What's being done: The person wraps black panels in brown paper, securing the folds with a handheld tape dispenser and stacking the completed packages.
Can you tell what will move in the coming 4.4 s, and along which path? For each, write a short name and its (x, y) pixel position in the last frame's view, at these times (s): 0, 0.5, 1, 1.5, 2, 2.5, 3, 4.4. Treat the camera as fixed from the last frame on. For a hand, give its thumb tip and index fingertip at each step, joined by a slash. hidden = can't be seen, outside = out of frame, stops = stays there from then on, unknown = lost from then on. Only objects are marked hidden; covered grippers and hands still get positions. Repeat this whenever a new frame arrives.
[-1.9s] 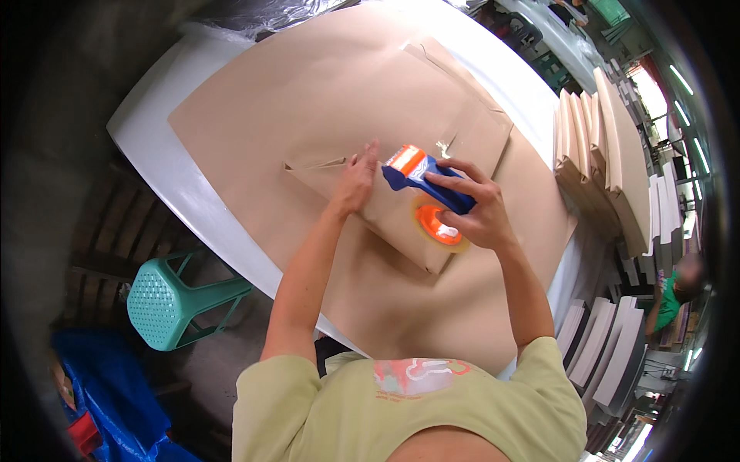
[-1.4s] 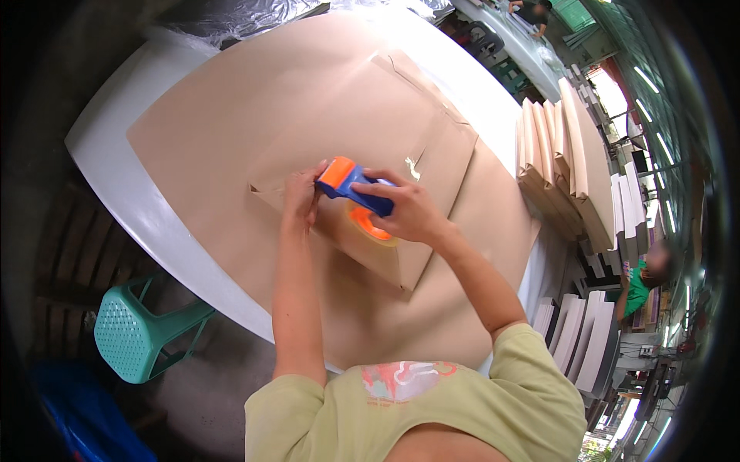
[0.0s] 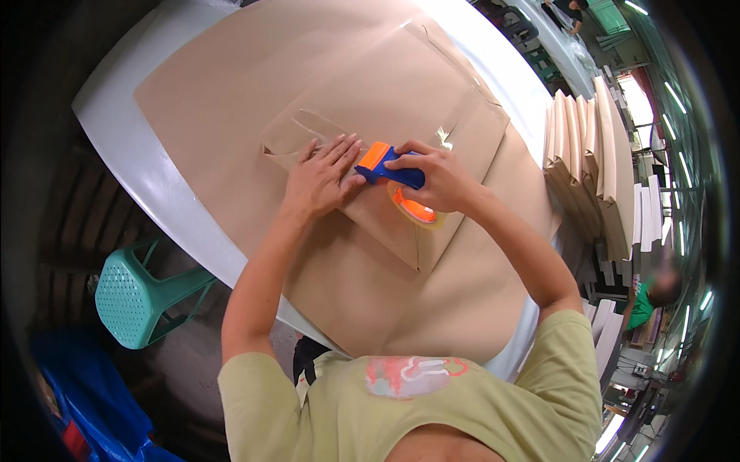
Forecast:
blue and orange tape dispenser: (400, 182) (406, 184) (479, 246) (511, 297) (504, 292) stops
brown paper-wrapped package: (393, 136) (393, 136) (393, 136) (405, 139) (425, 131) (587, 233) (537, 75) (624, 166)
left hand: (360, 170)/(360, 139) (376, 164)/(372, 135) (355, 154)/(349, 125) (310, 121)/(294, 99) (280, 94)/(291, 86) unknown
right hand: (403, 186)/(392, 169) (401, 184)/(389, 166) (472, 248)/(464, 230) (525, 290)/(515, 277) (449, 256)/(458, 237) (631, 321)/(621, 252) (529, 189)/(546, 182) (623, 220)/(611, 224)

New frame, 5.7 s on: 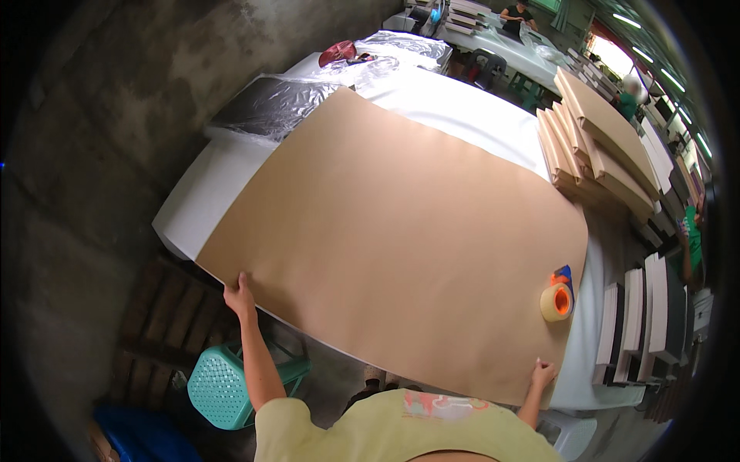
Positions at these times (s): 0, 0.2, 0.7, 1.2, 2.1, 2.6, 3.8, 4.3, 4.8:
black panels in clear plastic: (272, 106) (272, 106) (272, 106) (272, 106) (263, 122) (236, 134) (202, 101) (185, 36) (382, 94)
brown paper sheet: (405, 248) (396, 251) (377, 241) (387, 151) stops
left hand: (240, 271)/(234, 267) (236, 296)/(229, 291) (214, 258)/(190, 262) (217, 156)/(217, 167) (218, 123)/(221, 131) (190, 162)/(182, 167) (187, 165)/(203, 173) (134, 55)/(141, 51) (261, 83)/(264, 72)
right hand: (535, 359)/(543, 363) (538, 353)/(543, 357) (540, 335)/(551, 335) (283, 164)/(291, 151) (295, 94)/(312, 87) (262, 96)/(276, 97) (218, 61)/(246, 48) outside/(308, 3) (518, 190)/(528, 194)

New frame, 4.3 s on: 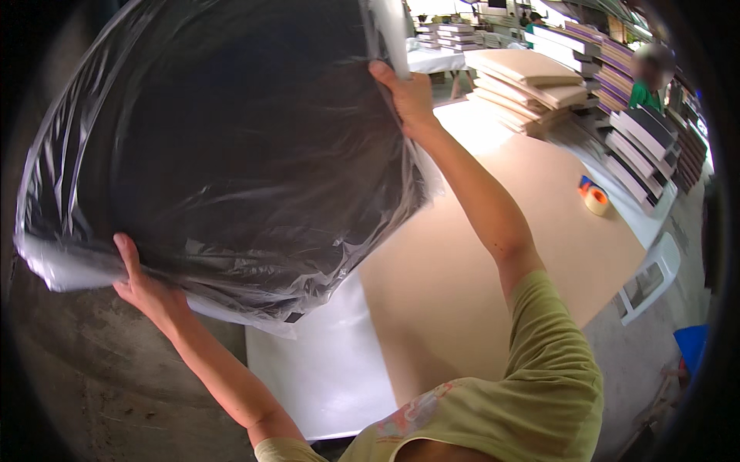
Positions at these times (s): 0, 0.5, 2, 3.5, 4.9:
black panels in clear plastic: (231, 156) (496, 143) (498, 182) (484, 203) (501, 245)
brown paper sheet: (474, 260) (474, 260) (474, 260) (474, 260) (431, 294)
left hand: (120, 233)/(121, 227) (446, 175)/(403, 168) (431, 291)/(381, 251) (463, 255)/(447, 264) (379, 311)/(364, 317)
right hand: (370, 66)/(373, 76) (578, 150)/(574, 149) (588, 210)/(568, 194) (551, 208)/(552, 211) (550, 228)/(552, 238)

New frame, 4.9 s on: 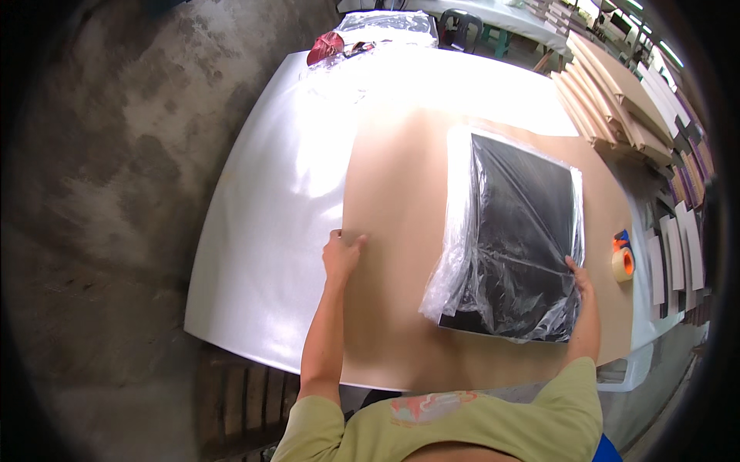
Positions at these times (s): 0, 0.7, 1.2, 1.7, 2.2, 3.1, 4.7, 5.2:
blue and orange tape dispenser: (622, 258) (622, 258) (622, 258) (622, 258) (622, 258) (622, 258) (622, 258) (630, 278)
black panels in clear plastic: (515, 237) (503, 238) (506, 240) (507, 239) (527, 246) (565, 248) stops
brown paper sheet: (422, 243) (432, 254) (416, 231) (414, 228) (555, 251) (521, 251) (518, 232) (550, 235)
left hand: (357, 236)/(340, 235) (324, 220)/(318, 224) (306, 225)/(308, 210) (328, 230)/(305, 208) (538, 211)/(538, 165) (551, 258)/(544, 241) (508, 287)/(506, 258) (497, 284)/(497, 255)
right hand: (569, 256)/(565, 265) (552, 249)/(550, 259) (559, 252)/(554, 262) (559, 252)/(554, 263) (557, 253)/(556, 267) (555, 252)/(555, 262) (561, 256)/(576, 251) (628, 280)/(636, 275)

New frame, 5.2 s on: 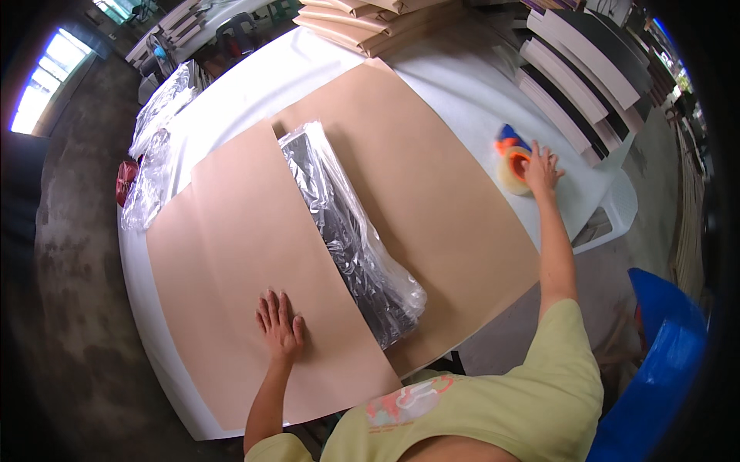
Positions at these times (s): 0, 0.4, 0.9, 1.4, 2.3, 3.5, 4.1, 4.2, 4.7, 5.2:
blue and orange tape dispenser: (515, 161) (553, 165) (553, 165) (553, 165) (553, 165) (249, 198) (234, 217) (228, 216) (218, 257) (222, 288)
brown paper sheet: (301, 248) (304, 260) (296, 267) (300, 272) (323, 254) (292, 248) (293, 234) stops
left hand: (298, 318)/(282, 295) (299, 315)/(284, 292) (291, 313)/(287, 289) (292, 312)/(289, 298) (274, 301)/(269, 272) (293, 302)/(285, 276) (198, 196)/(201, 190) (200, 188)/(204, 187) (232, 187)/(221, 165) (247, 228)/(234, 205)
right hand: (517, 161)/(527, 146) (486, 194)/(499, 180) (385, 250)/(406, 253) (292, 321)/(305, 321) (561, 182)/(589, 176) (246, 217)/(281, 196) (235, 237)/(236, 219) (232, 237)/(230, 217) (224, 277)/(224, 243) (227, 288)/(239, 272)

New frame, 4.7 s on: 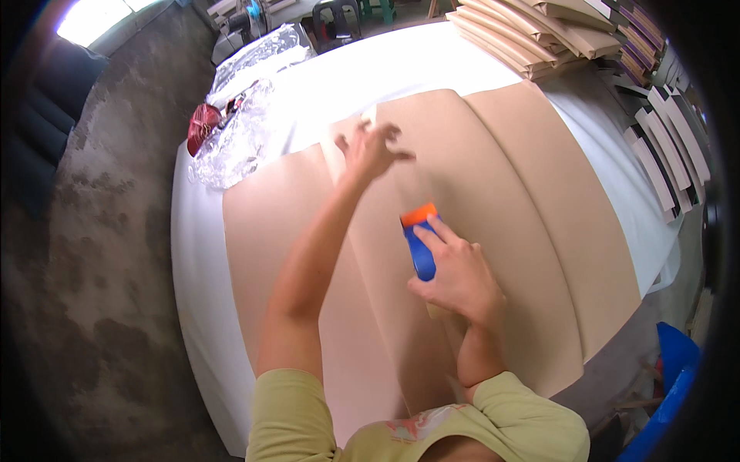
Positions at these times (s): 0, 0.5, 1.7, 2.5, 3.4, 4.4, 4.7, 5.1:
blue and orange tape dispenser: (423, 245) (431, 289) (488, 378) (603, 237) (608, 290) stops
brown paper sheet: (462, 225) (462, 225) (464, 278) (464, 287) (472, 318) (472, 314) (476, 315) (464, 304)
left hand: (412, 161)/(397, 130) (413, 216)/(396, 184) (442, 240)/(429, 200) (461, 384)/(468, 362) (398, 413)/(449, 374) (395, 388)/(429, 361) (415, 390)/(434, 366) (405, 388)/(428, 373)
right hand: (419, 273)/(425, 227) (422, 289)/(429, 269) (470, 376)/(478, 381) (620, 232)/(618, 229) (460, 410)/(463, 395) (429, 424)/(440, 405) (443, 399)/(457, 388) (501, 406)/(502, 396)

